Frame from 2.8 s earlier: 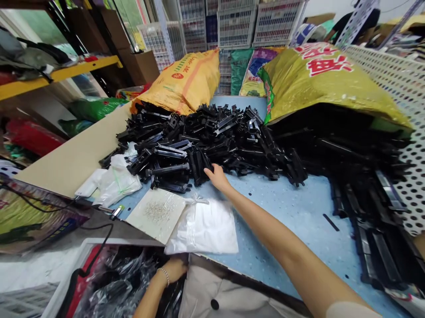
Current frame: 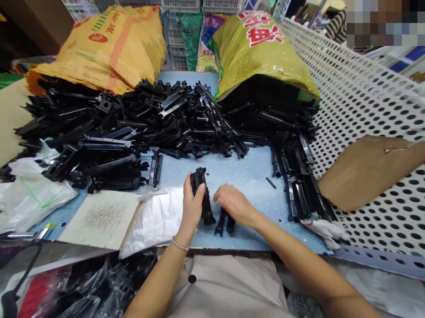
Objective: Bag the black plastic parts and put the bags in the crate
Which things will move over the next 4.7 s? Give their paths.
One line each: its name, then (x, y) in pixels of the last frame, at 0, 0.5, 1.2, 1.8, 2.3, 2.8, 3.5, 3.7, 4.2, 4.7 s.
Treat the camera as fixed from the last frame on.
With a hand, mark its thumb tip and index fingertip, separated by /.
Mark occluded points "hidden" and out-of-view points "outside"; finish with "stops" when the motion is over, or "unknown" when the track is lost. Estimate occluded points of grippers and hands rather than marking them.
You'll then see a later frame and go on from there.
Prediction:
black plastic parts bunch: (202, 194) (230, 216) hidden hidden hidden hidden hidden hidden hidden hidden
black plastic parts bunch: (236, 143) (248, 154) (220, 197) (206, 203) (206, 198) (202, 220) (217, 217) (215, 219) hidden hidden
black plastic parts bunch: hidden hidden (250, 142) (250, 142) (250, 142) (250, 142) (248, 145) (242, 160) (212, 199) (198, 206)
left hand: (205, 187)/(199, 179) (226, 203)/(223, 189) (226, 198)/(213, 176) (211, 191)/(202, 175) (212, 204)/(202, 178) (212, 202)/(216, 196) (215, 207)/(214, 191) (221, 197)/(217, 180) (219, 195)/(216, 187) (201, 191)/(199, 185)
right hand: (219, 193)/(215, 198) (252, 159)/(250, 166) (229, 180)/(226, 183) (219, 198)/(219, 199) (219, 184)/(218, 198) (219, 200)/(223, 200) (254, 149)/(253, 140) (249, 163)/(240, 170) (224, 185)/(225, 184) (215, 205)/(220, 209)

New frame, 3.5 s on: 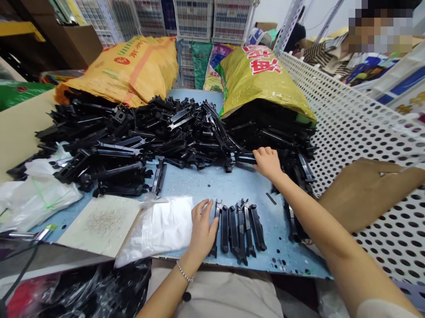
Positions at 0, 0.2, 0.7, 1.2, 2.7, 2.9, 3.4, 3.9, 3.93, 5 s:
black plastic parts bunch: (248, 159) (243, 173) (214, 207) (199, 214) hidden hidden hidden hidden hidden hidden
black plastic parts bunch: hidden hidden hidden hidden (227, 201) (214, 209) (197, 226) (206, 232) (206, 232) (212, 254)
black plastic part: hidden hidden hidden hidden hidden (253, 180) (254, 179) (274, 175) (276, 175) (259, 168)
left hand: (215, 218)/(214, 202) (221, 208)/(218, 191) (220, 205)/(217, 198) (202, 201)/(200, 195) (234, 207)/(230, 193) (218, 203)/(217, 200) (200, 214)/(193, 205) (207, 219)/(203, 201) (207, 219)/(204, 200) (199, 257)/(208, 241)
right hand: (254, 163)/(253, 154) (249, 177)/(240, 183) (225, 196)/(225, 195) (215, 215)/(219, 221) (240, 195)/(237, 188) (230, 192)/(228, 202) (240, 188)/(246, 185) (267, 180)/(273, 170) (269, 180)/(276, 169) (220, 266)/(210, 237)

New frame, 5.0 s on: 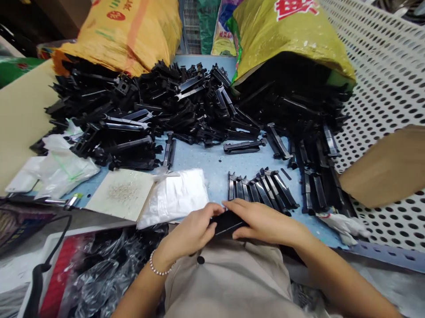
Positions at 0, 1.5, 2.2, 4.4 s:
black plastic parts bunch: (226, 223) (202, 168) (199, 167) hidden
black plastic parts bunch: (238, 188) (238, 188) (238, 188) (228, 205)
left hand: (213, 225)/(221, 212) (193, 199)/(187, 200) (191, 203)/(182, 204) unknown
right hand: (234, 234)/(223, 208) (210, 181)/(208, 182) (208, 180)/(206, 183) (240, 211)/(239, 206)

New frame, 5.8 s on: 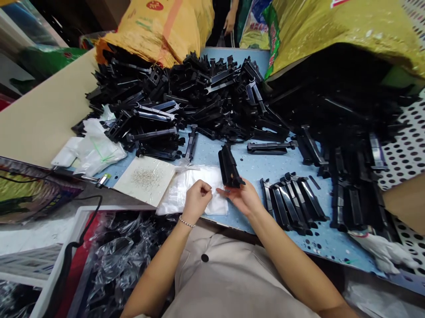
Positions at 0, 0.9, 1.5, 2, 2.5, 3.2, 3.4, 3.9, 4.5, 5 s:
black plastic parts bunch: (230, 167) (229, 168) (221, 192) (149, 265) hidden hidden hidden hidden hidden hidden
clear plastic bag: (196, 188) (196, 188) (216, 187) (152, 267) hidden hidden hidden hidden hidden hidden
clear plastic bag: hidden hidden hidden hidden hidden (194, 238) (198, 209) (213, 190) (230, 182) (240, 181)
left hand: (206, 193)/(211, 193) (201, 195)/(211, 193) (218, 215)/(233, 193) (160, 268)/(165, 255) unknown
right hand: (232, 179)/(233, 181) (231, 180)/(233, 181) (226, 201)/(223, 203) (217, 208)/(212, 196) (214, 209)/(210, 197) (200, 239)/(193, 220) (210, 206)/(207, 213) (226, 187)/(231, 190) (229, 196)/(240, 199) (279, 220)/(278, 210)

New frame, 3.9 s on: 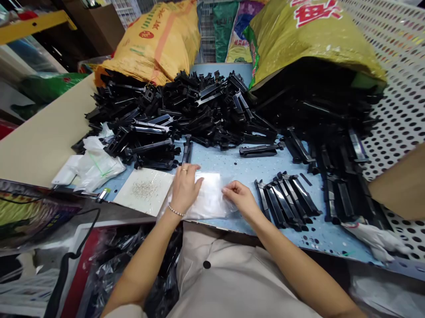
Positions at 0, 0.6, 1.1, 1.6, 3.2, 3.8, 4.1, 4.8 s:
black plastic parts bunch: (268, 203) (268, 203) (267, 203) (298, 221) hidden hidden hidden hidden
black plastic parts bunch: (286, 200) (286, 200) (286, 200) (286, 200) (254, 199) (247, 181) (233, 170) (231, 165)
clear plastic bag: (209, 194) (226, 185) (234, 184) (248, 186) hidden hidden hidden hidden
left hand: (207, 184)/(206, 178) (226, 190)/(222, 195) (225, 194)/(232, 191) (240, 191)/(244, 181) (190, 258)/(181, 268) (209, 196)/(208, 202) (213, 197)/(213, 200) (211, 197)/(207, 195)
right hand: (221, 190)/(227, 193) (225, 199)/(237, 201) (276, 218)/(274, 209) (292, 222)/(282, 206) (263, 208)/(252, 200) (250, 193)/(246, 196) (235, 181)/(234, 185) (231, 178)/(232, 181)

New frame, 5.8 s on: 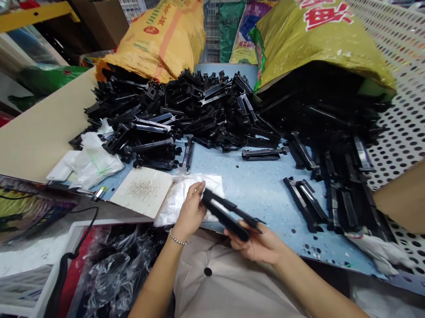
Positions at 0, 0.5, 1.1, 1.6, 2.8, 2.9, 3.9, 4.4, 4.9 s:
black plastic parts bunch: (227, 214) (219, 199) (165, 276) hidden hidden hidden hidden hidden hidden
black plastic parts bunch: (305, 203) (305, 203) (305, 203) (305, 203) (305, 203) (305, 203) (274, 196) hidden hidden
black plastic parts bunch: (262, 154) (262, 154) (262, 154) (262, 154) (262, 154) (262, 154) (262, 154) (262, 154) (252, 172)
clear plastic bag: (203, 192) (216, 193) (164, 270) hidden hidden hidden hidden hidden hidden
clear plastic bag: hidden hidden (245, 183) hidden (243, 188) (246, 191) (271, 190) hidden hidden
left hand: (200, 206)/(204, 184) (214, 225)/(226, 200) (175, 278)/(175, 266) (188, 263)/(179, 279) (231, 194)/(230, 195) (231, 195)/(235, 198) (268, 228)/(286, 209) unknown
right hand: (239, 219)/(231, 225) (225, 209)/(222, 216) (232, 202)/(227, 194) unknown

